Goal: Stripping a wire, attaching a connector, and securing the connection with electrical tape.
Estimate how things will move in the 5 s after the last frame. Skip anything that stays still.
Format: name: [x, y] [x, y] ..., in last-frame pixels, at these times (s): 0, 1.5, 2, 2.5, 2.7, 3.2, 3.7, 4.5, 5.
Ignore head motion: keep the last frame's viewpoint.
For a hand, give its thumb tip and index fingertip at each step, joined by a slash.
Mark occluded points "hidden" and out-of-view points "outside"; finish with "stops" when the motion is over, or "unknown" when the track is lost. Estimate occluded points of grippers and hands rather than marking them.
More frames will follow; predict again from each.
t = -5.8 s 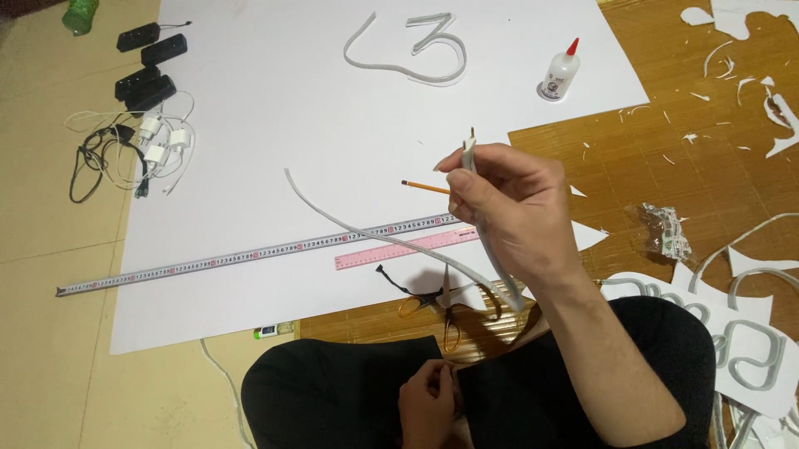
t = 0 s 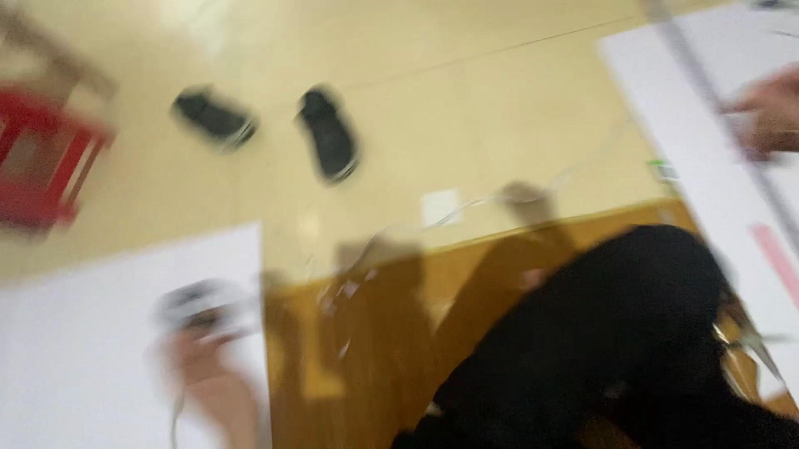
large black electrical tape roll: [200, 317] outside outside outside outside outside outside outside outside
left hand: [302, 349]/[308, 332] outside outside outside outside outside outside outside outside

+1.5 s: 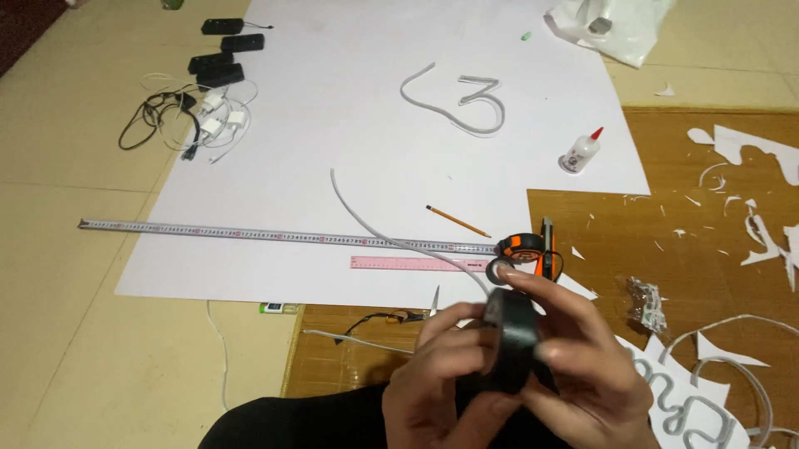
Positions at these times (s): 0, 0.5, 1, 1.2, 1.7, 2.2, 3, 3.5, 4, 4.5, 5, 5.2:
large black electrical tape roll: [509, 339] [477, 336] [459, 350] [452, 348] [447, 347] [436, 348] [422, 333] [410, 321] [418, 406] [457, 397] [437, 363] [436, 367]
left hand: [515, 404]/[505, 368] [439, 365]/[460, 327] [418, 365]/[446, 342] [422, 377]/[427, 358] [421, 379]/[438, 363] [413, 379]/[420, 376] [411, 365]/[416, 363] [418, 364]/[424, 340] [438, 440]/[427, 429] [473, 427]/[465, 415] [477, 406]/[462, 386] [482, 406]/[465, 387]
right hand: [506, 389]/[546, 356] [498, 361]/[495, 311] [469, 385]/[462, 305] [480, 357]/[474, 310] [463, 338]/[462, 309] [460, 339]/[456, 313] [452, 346]/[448, 298] [446, 360]/[443, 336] [454, 421]/[453, 405] [486, 416]/[490, 396] [490, 400]/[489, 364] [496, 398]/[493, 374]

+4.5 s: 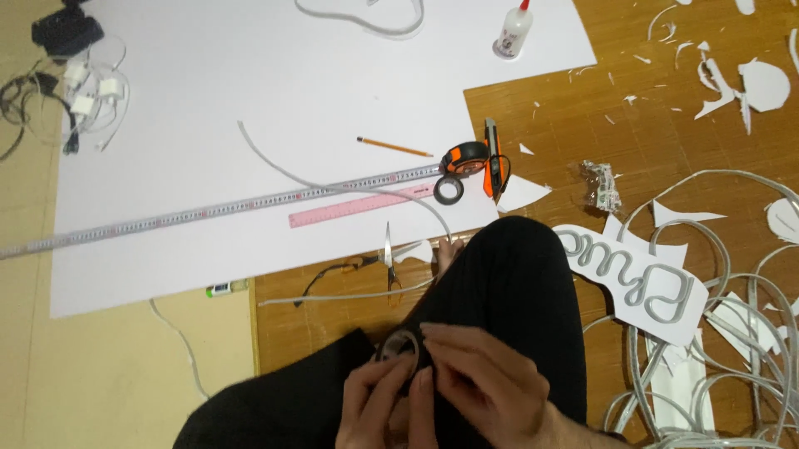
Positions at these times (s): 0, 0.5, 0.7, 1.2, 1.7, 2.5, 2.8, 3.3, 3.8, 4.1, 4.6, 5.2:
large black electrical tape roll: [402, 355] [355, 337] [353, 342] [354, 335] [349, 323] [369, 336] [372, 343] [364, 349] [364, 345] [366, 351] [332, 356] [339, 354]
left hand: [426, 377]/[417, 368] [403, 370]/[382, 354] [408, 368]/[386, 355] [407, 359]/[386, 346] [397, 352]/[376, 336] [386, 354]/[368, 343] [391, 362]/[375, 350] [393, 368]/[380, 349] [379, 362]/[367, 361] [376, 368]/[367, 360] [360, 374]/[348, 356] [363, 371]/[354, 355]
right hand: [430, 367]/[429, 348] [418, 359]/[408, 324] [421, 356]/[410, 335] [408, 350]/[404, 334] [406, 336]/[404, 318] [429, 350]/[417, 329] [421, 358]/[416, 342] [410, 361]/[402, 341] [410, 348]/[408, 331] [420, 350]/[403, 325] [380, 356]/[368, 340] [377, 347]/[365, 330]

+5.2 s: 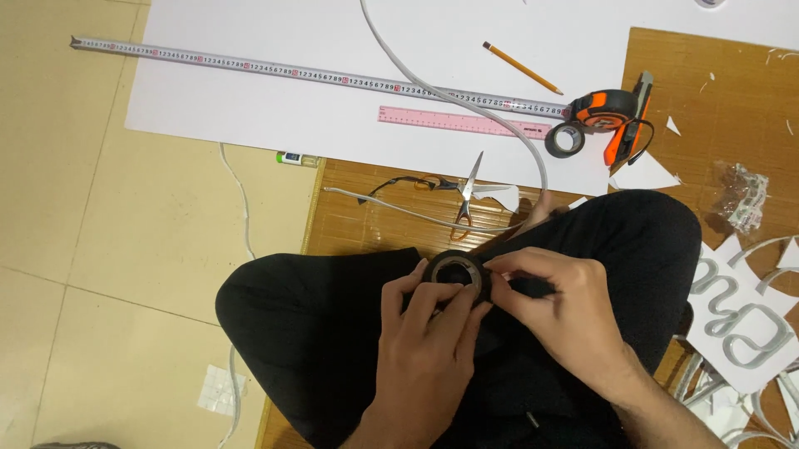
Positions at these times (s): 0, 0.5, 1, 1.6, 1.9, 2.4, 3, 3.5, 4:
large black electrical tape roll: [456, 281] [455, 282] [435, 296] [439, 305] [425, 306] [341, 293] [333, 301] [448, 150] [561, 172]
grey LED strip with two-pin connector: [524, 140] [524, 140] [524, 140] [524, 140] [524, 140] [524, 140] [541, 109] [494, 185] [542, 209]
left hand: [480, 310]/[478, 290] [485, 314]/[480, 299] [428, 324]/[432, 323] [423, 331]/[423, 329] [411, 329]/[411, 335] [328, 301]/[346, 301] [338, 294]/[344, 299] [462, 113]/[486, 121] [601, 118]/[633, 160]
right hand: [495, 289]/[488, 268] [497, 261]/[490, 246] [513, 265]/[489, 255] [487, 279]/[480, 271] [480, 266]/[472, 269] [385, 212]/[383, 231] [359, 161]/[369, 176] [526, 125]/[498, 139] [634, 124]/[575, 138]

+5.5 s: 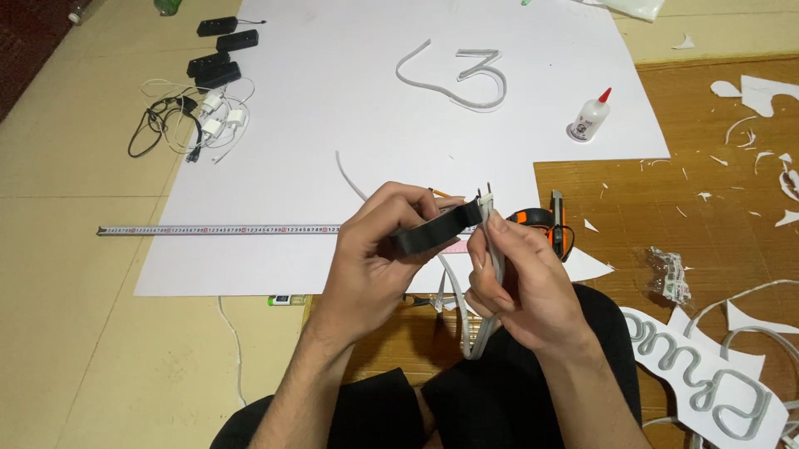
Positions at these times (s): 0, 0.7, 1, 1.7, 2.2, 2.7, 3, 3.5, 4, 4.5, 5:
large black electrical tape roll: [427, 233] [422, 236] [425, 243] [402, 290] [406, 310] [403, 315] [398, 323] [351, 316] [348, 311] [387, 329] [396, 324]
grey LED strip with two-pin connector: [454, 282] [444, 286] [445, 290] [445, 298] [449, 307] [446, 313] [444, 314] [443, 299] [435, 292] [425, 261] [431, 272]
left hand: [449, 243]/[424, 251] [441, 242]/[420, 253] [443, 251]/[423, 263] [418, 308]/[399, 321] [410, 314]/[409, 286] [406, 322]/[428, 310] [418, 315]/[427, 315] [382, 307]/[389, 305] [378, 293]/[379, 287] [421, 324]/[432, 247] [422, 317]/[443, 245]
right hand: [500, 218]/[476, 258] [517, 217]/[499, 264] [505, 222]/[488, 268] [465, 271]/[443, 252] [453, 279]/[450, 270] [442, 288]/[445, 297] [443, 294]/[443, 300] [462, 330]/[448, 284] [470, 289]/[449, 294] [447, 256]/[434, 254] [450, 267]/[437, 259]

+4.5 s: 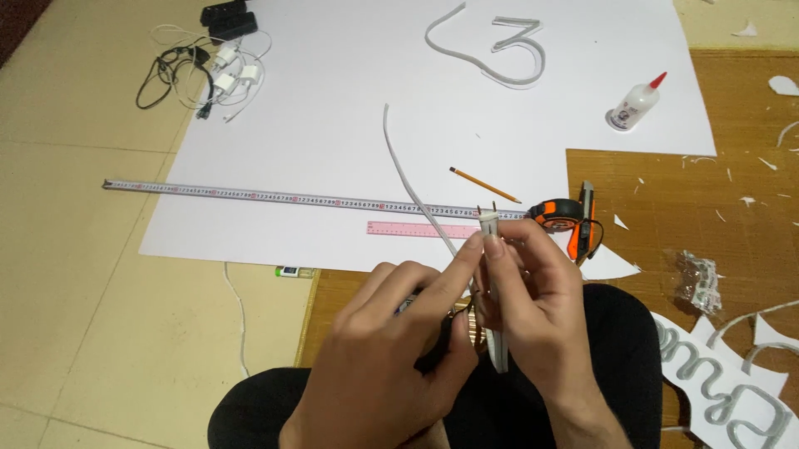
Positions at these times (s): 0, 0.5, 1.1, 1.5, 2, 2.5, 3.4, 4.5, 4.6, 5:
large black electrical tape roll: [422, 327] [431, 322] [437, 317] [436, 315] [435, 313] [438, 311] [418, 298] [419, 348] [416, 350] [415, 356]
grey LED strip with two-pin connector: [449, 247] [456, 259] [459, 258] [459, 258] [461, 256] [463, 252] [479, 290] [472, 274] stops
left hand: [457, 324]/[481, 241] [459, 316]/[491, 239] [463, 316]/[499, 231] [462, 315]/[498, 233] [461, 310]/[501, 233] [461, 310]/[496, 232] [456, 286]/[465, 276] [478, 335]/[505, 315] [477, 334]/[504, 314] [479, 345]/[505, 316]
right hand: [488, 248]/[471, 245] [490, 261]/[475, 250] [490, 262]/[478, 248] [491, 263]/[478, 251] [494, 261]/[481, 250] [501, 258]/[490, 249] [528, 259]/[505, 269] [512, 353]/[510, 335] stops

